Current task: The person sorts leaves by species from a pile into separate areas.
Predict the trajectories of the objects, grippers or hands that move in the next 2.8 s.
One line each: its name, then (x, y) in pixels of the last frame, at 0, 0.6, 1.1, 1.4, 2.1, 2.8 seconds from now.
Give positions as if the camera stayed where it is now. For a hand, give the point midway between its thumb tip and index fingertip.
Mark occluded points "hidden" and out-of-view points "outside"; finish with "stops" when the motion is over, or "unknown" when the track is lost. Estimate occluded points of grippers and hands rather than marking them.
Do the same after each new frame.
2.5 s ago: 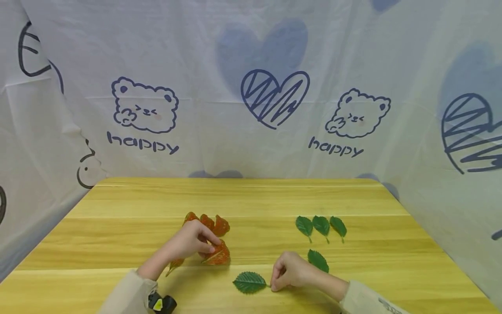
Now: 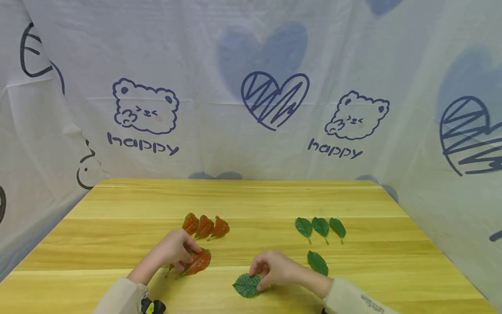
serrated green leaf: (248, 285) (254, 282) (273, 264) (295, 253) (330, 249) (334, 257)
right hand: (252, 277) (258, 278) (274, 262) (293, 250) (326, 247) (332, 256)

